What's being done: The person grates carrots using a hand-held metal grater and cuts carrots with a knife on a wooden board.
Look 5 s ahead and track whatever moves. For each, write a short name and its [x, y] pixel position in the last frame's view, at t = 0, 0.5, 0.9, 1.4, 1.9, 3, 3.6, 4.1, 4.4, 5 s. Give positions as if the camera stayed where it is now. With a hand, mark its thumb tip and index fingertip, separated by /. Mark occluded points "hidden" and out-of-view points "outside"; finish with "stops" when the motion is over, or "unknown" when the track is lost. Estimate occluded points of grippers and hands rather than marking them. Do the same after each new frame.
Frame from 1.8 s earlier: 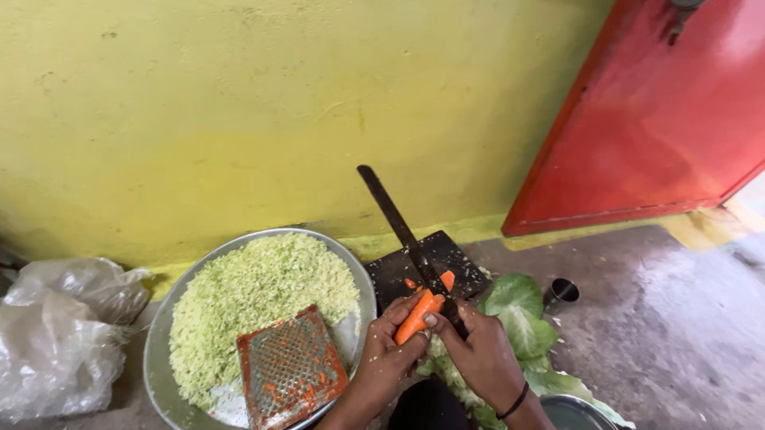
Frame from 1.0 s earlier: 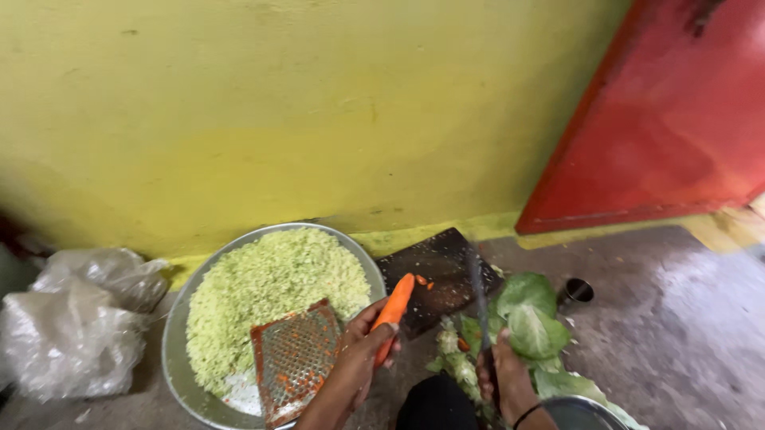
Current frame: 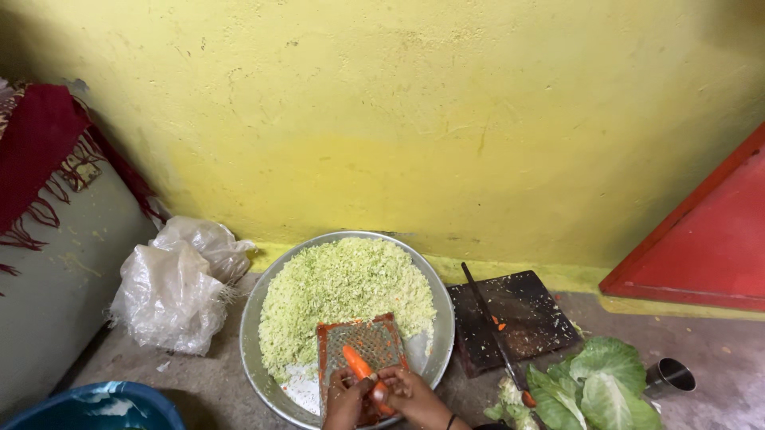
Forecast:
orange carrot: [365, 374] [389, 381] [372, 399] [358, 355] [354, 357] [369, 393] [365, 393] [364, 399] [343, 333] hidden
flat metal grater: [365, 358] [356, 370] [343, 360] [328, 354] [333, 364] stops
left hand: [372, 371]/[356, 365] [359, 427]/[340, 376] [332, 387]/[313, 370] [326, 388]/[311, 367] [330, 392]/[314, 370] stops
right hand: [378, 392]/[377, 377] [385, 390]/[392, 370] [376, 416]/[376, 390] [358, 368]/[359, 349] [355, 371]/[357, 350] [366, 396]/[374, 393] [363, 395]/[368, 390] [359, 395]/[364, 390] [346, 335]/[350, 336] [349, 341]/[354, 342]

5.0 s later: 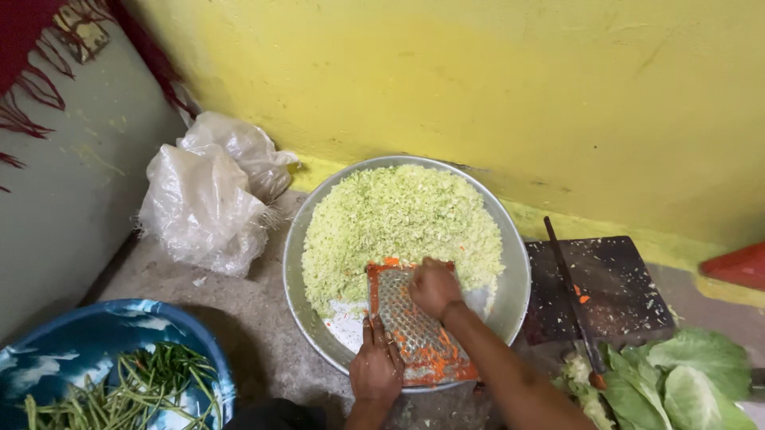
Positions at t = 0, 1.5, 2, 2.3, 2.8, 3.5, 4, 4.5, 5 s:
right hand: [415, 289]/[420, 290] [430, 274]/[430, 270] [436, 304]/[437, 283] [441, 319]/[438, 284] [430, 306]/[424, 267] [446, 332]/[444, 290] [459, 342]/[455, 298] [450, 335]/[447, 290] [444, 332]/[441, 287]

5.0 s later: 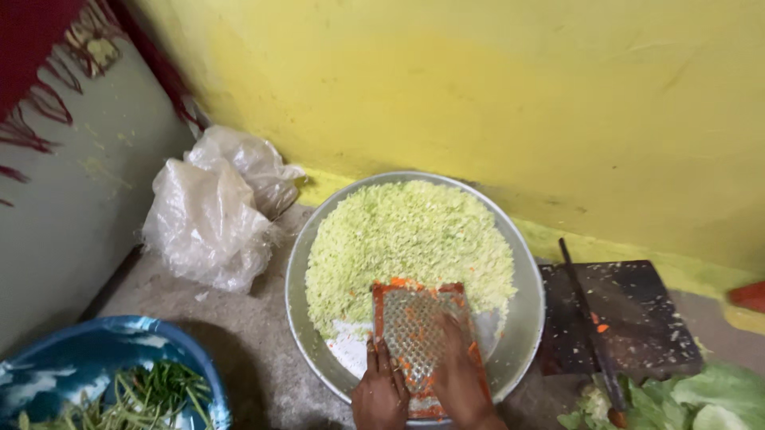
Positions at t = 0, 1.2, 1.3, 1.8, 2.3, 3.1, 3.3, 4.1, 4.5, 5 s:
orange carrot: hidden hidden hidden hidden hidden [434, 326] [439, 349] [436, 330] [434, 321] [448, 366]
right hand: [443, 359]/[441, 312] [442, 368]/[435, 321] [433, 339]/[429, 296] [432, 336]/[443, 298] [439, 347]/[449, 312] [435, 339]/[437, 319] [448, 358]/[444, 338] [420, 298]/[434, 274] [440, 327]/[435, 313] [451, 348]/[454, 327]

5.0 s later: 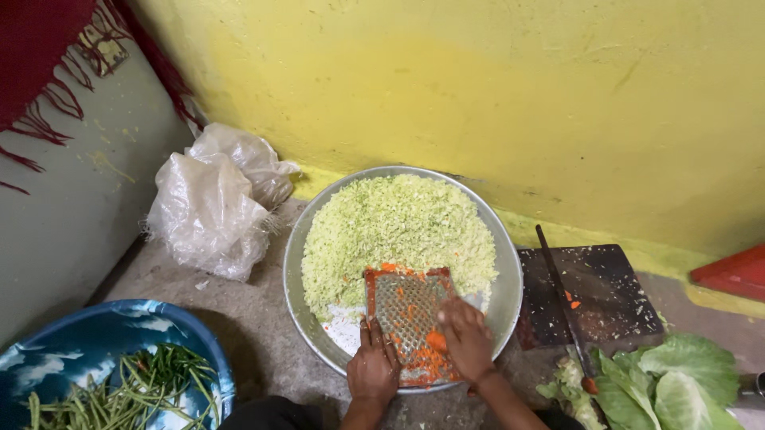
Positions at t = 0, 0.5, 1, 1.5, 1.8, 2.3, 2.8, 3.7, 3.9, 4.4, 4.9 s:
orange carrot: [438, 342] [430, 317] [424, 293] [430, 344] [429, 336] [428, 324] [427, 312] [415, 331] [411, 306] [405, 297] [415, 296]
right hand: [440, 325]/[443, 306] [418, 271]/[432, 257] [434, 303]/[429, 287] [430, 331]/[435, 312] [414, 309]/[429, 282] [407, 298]/[421, 270] [436, 326]/[430, 306] [425, 339]/[417, 326] [413, 315]/[415, 312] [416, 305]/[415, 300] [428, 319]/[436, 292]

